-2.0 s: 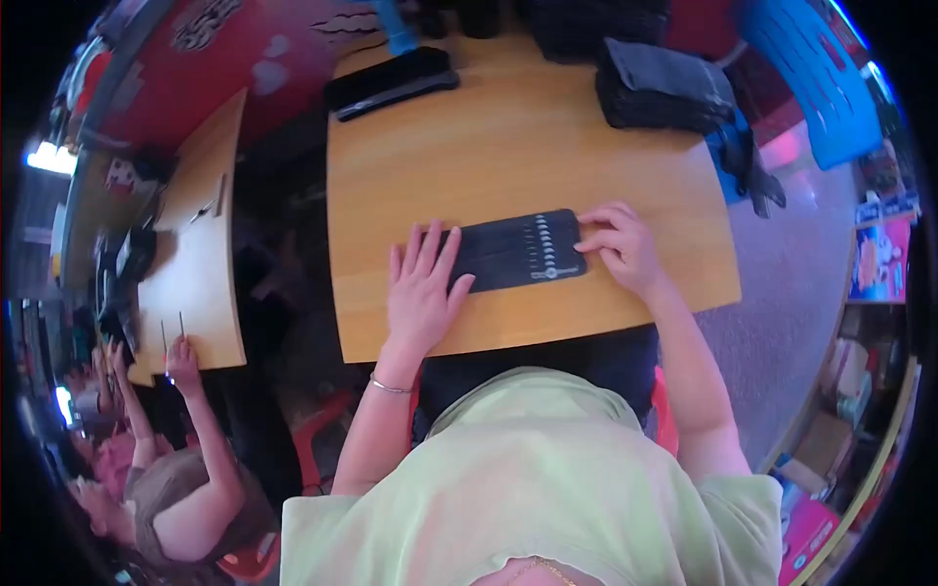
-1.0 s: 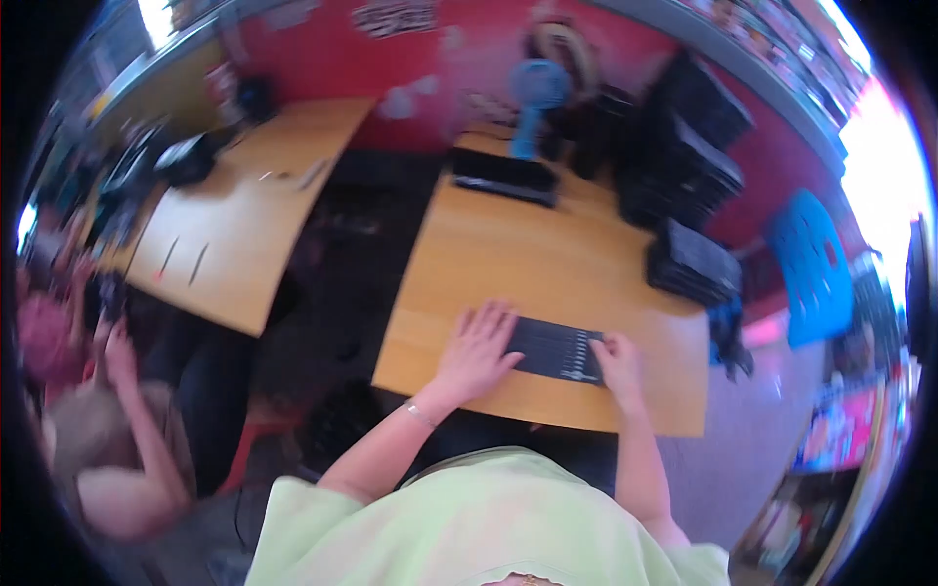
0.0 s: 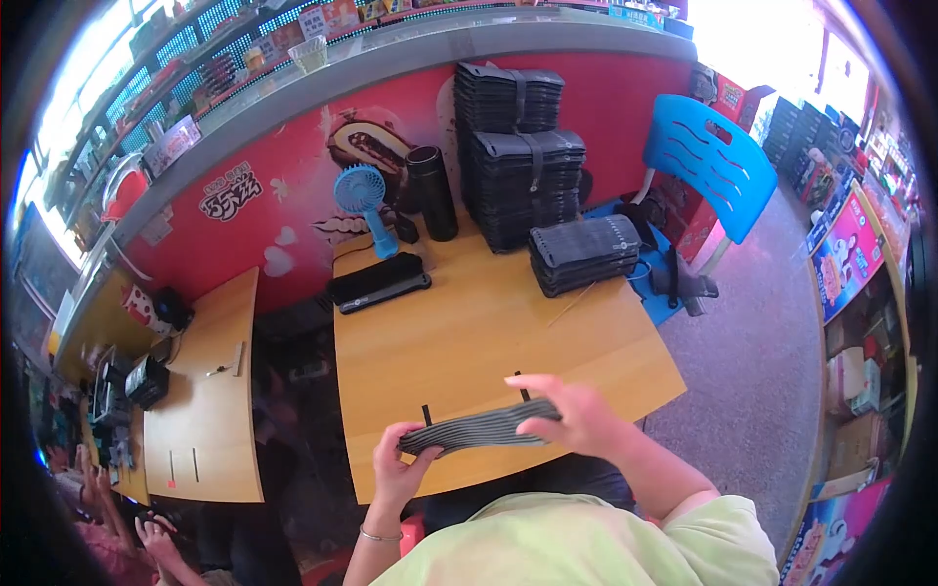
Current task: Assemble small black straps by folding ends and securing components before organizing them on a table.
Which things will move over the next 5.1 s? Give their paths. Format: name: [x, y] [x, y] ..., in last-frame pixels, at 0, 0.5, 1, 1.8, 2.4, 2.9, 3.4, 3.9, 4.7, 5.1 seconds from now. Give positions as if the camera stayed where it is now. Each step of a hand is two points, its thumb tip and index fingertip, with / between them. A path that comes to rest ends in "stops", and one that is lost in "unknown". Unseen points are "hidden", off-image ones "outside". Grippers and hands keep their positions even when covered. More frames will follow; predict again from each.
flat set of joined black straps: [481, 428] [521, 402] [522, 386] [574, 253] [581, 247] [579, 247] [580, 246] [593, 245] [588, 240] [588, 236]
left hand: [443, 445]/[422, 421] [463, 407]/[452, 402] [449, 382]/[476, 378] [542, 257]/[528, 224] [546, 241]/[536, 218] [546, 242]/[533, 221] [543, 245]/[531, 222] [574, 248]/[567, 217] [558, 283]/[553, 256] [476, 372]/[469, 355]
right hand: [520, 423]/[522, 393] [575, 361]/[585, 362] [584, 369]/[576, 354] [649, 234]/[641, 223] [638, 235]/[638, 222] [635, 235]/[636, 221] [634, 235]/[632, 222] [636, 243]/[630, 225] [642, 303]/[639, 303] [718, 554]/[686, 565]

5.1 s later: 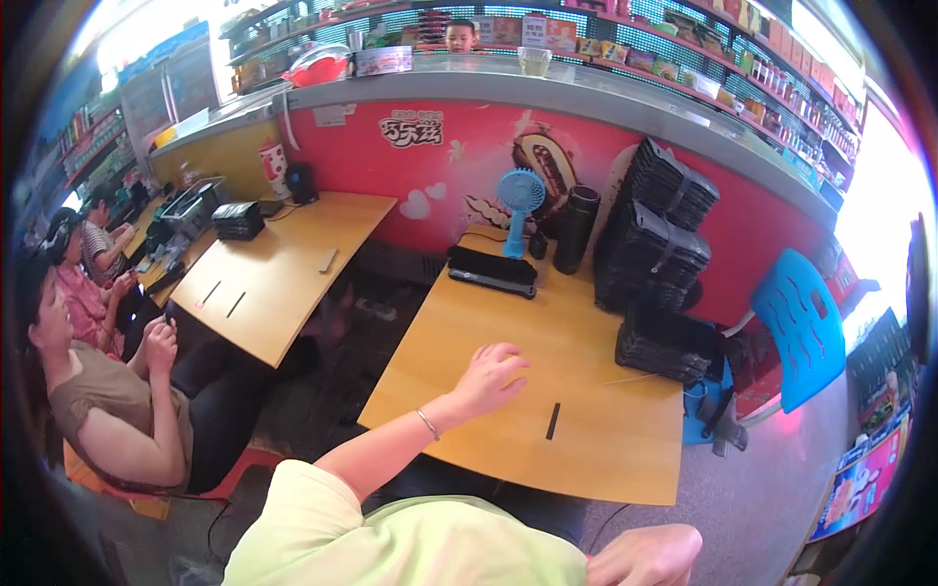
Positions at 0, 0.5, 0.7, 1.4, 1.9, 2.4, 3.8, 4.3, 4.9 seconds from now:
stacked bundle of black straps: [491, 283] [491, 283] [491, 283] [491, 283] [491, 283] [491, 283] [436, 328] [446, 373] [432, 324]
left hand: [528, 379]/[531, 362] [471, 388]/[466, 377] [473, 389]/[466, 378] [469, 388]/[465, 380] [469, 386]/[465, 379] [468, 385]/[466, 375] [443, 331]/[444, 309] [419, 374]/[412, 361] [431, 367]/[448, 362]
right hand: outside outside outside outside outside outside [627, 398]/[626, 375] [620, 424]/[619, 410] [603, 414]/[601, 408]

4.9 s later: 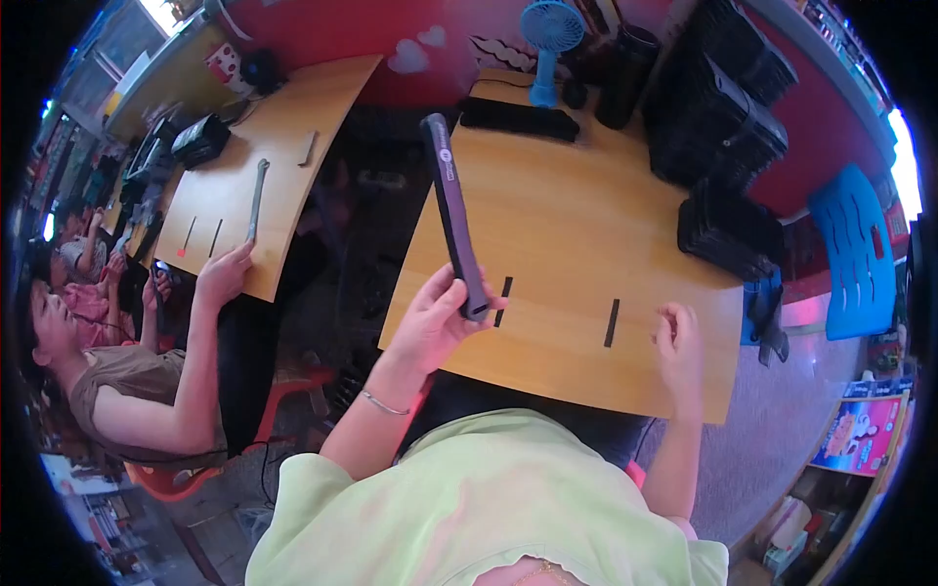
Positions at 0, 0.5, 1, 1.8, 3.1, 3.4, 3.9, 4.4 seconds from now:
stacked bundle of black straps: [456, 217] [483, 255] [464, 265] [449, 283] [456, 248] [476, 243] [487, 246] [569, 307]
left hand: [463, 279]/[483, 266] [535, 304]/[541, 283] [536, 311]/[537, 295] [546, 316]/[529, 290] [548, 305]/[519, 239] [552, 312]/[519, 236] [557, 316]/[537, 245] [555, 377]/[567, 329]
right hand: [670, 319]/[668, 310] [570, 353]/[572, 318] [571, 349]/[570, 322] [574, 335]/[574, 307] [559, 314]/[552, 291] [567, 313]/[556, 298] [575, 310]/[569, 299] [628, 276]/[625, 266]

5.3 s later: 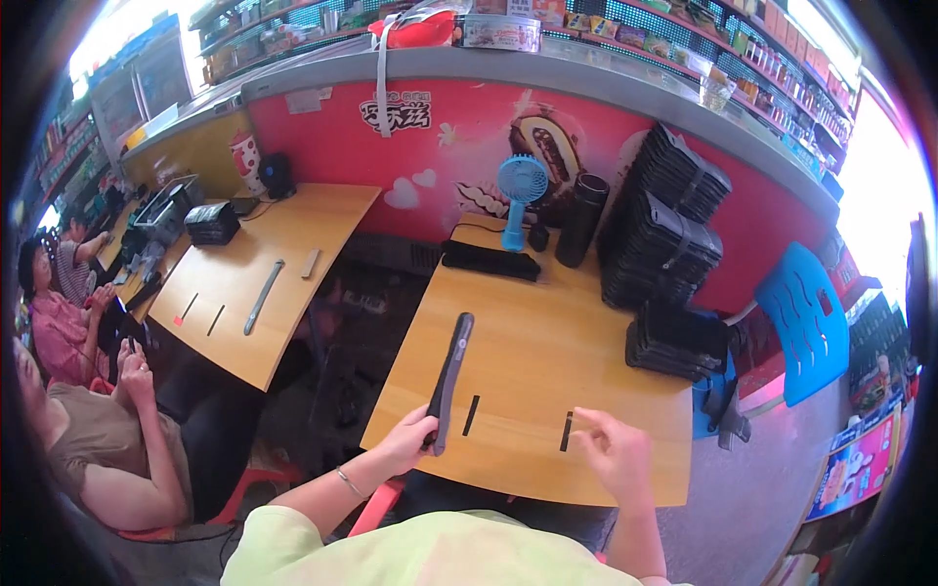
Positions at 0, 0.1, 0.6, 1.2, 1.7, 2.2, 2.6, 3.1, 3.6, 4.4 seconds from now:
stacked bundle of black straps: [450, 384] [454, 388] [498, 421] [398, 453] [416, 427] [437, 412] [467, 389] [437, 372] [426, 379] [415, 444]
thin wooden skewer: [580, 432] hidden hidden hidden hidden hidden hidden [509, 437] [505, 436] hidden
single black strap with white logo: [536, 418] [534, 420] [524, 427] [676, 302] [607, 299] [592, 347] [606, 350] stops
left hand: [447, 418]/[452, 415] [452, 424]/[456, 421] [487, 449]/[482, 464] [383, 478]/[383, 490] [402, 457]/[414, 476] [422, 437]/[442, 460] [469, 428]/[485, 417] [481, 413]/[480, 384] [482, 414]/[474, 388] [498, 419]/[480, 403]
right hand: [574, 435]/[578, 411] [538, 455]/[544, 422] [536, 420]/[536, 415] [688, 327]/[687, 325] [624, 314]/[627, 308] [590, 384]/[595, 373] [596, 384]/[599, 375] [519, 446]/[514, 420] [519, 447]/[511, 422] [507, 432]/[510, 402]

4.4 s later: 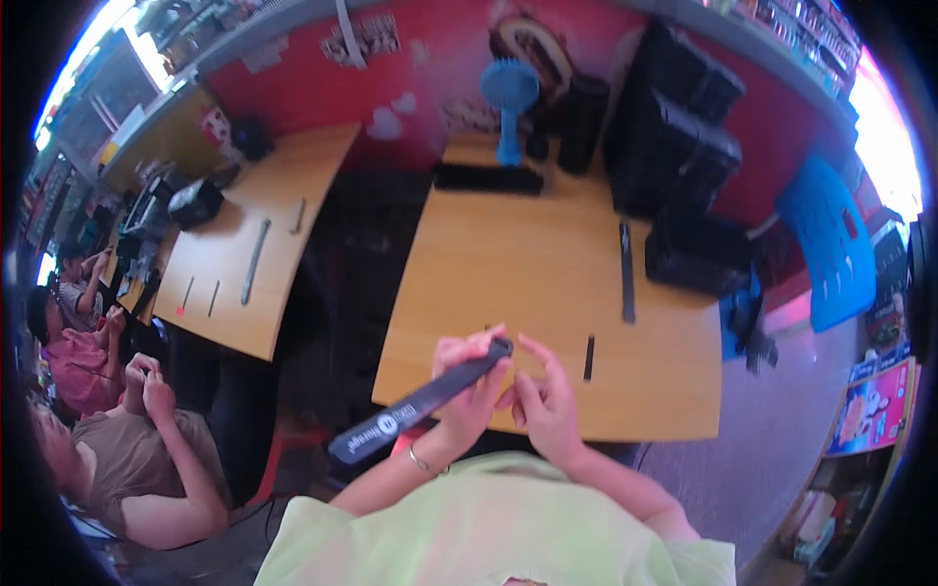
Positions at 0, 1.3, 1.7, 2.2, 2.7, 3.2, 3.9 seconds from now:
stacked bundle of black straps: [422, 400] [474, 286] [471, 293] [535, 368] [506, 339] [480, 330] [503, 335]
thin wooden skewer: hidden hidden hidden [569, 323] [590, 377] [620, 470] hidden
single black strap with white logo: hidden hidden hidden [551, 348] [525, 388] hidden hidden
left hand: [511, 360]/[488, 345] [516, 358]/[508, 314] [517, 356]/[504, 321] [519, 406]/[528, 389] [491, 405]/[499, 390] [469, 386]/[478, 373] [491, 389]/[499, 376]
right hand: [523, 373]/[524, 338] [533, 354]/[521, 342] [529, 364]/[520, 353] [574, 331]/[565, 318] [563, 405]/[550, 380] [622, 469]/[615, 469] [591, 531]/[572, 531]

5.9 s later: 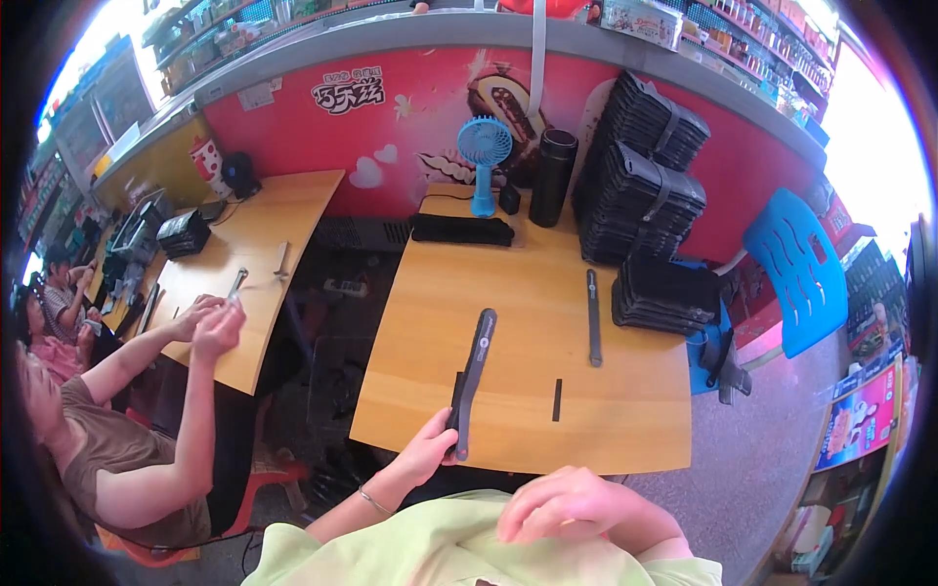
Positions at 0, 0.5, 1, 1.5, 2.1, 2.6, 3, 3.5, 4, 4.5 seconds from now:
stacked bundle of black straps: [471, 384] [442, 361] [494, 354] [485, 410] [385, 383] [411, 361] [414, 362] [418, 357] [423, 361] [424, 351]
thin wooden skewer: hidden [605, 419] hidden hidden hidden hidden hidden hidden [579, 346] hidden
single black strap with white logo: hidden hidden [505, 416] [528, 382] [561, 310] [571, 312] [578, 311] [580, 308] [581, 308] [574, 318]
left hand: [463, 431]/[470, 420] [443, 404]/[447, 397] [497, 400]/[495, 405] [461, 445]/[467, 450] [372, 418]/[394, 430] [404, 396]/[427, 400] [417, 400]/[436, 393] [442, 401]/[451, 380] [448, 406]/[455, 384] [467, 390]/[469, 369]
right hand: [553, 526]/[536, 526] [626, 398]/[626, 399] [509, 425]/[509, 403] [563, 354]/[563, 350] [578, 333]/[577, 323] [569, 354]/[575, 343] [578, 353]/[583, 343] [579, 350]/[582, 340] [581, 349]/[584, 332] [544, 376]/[539, 356]

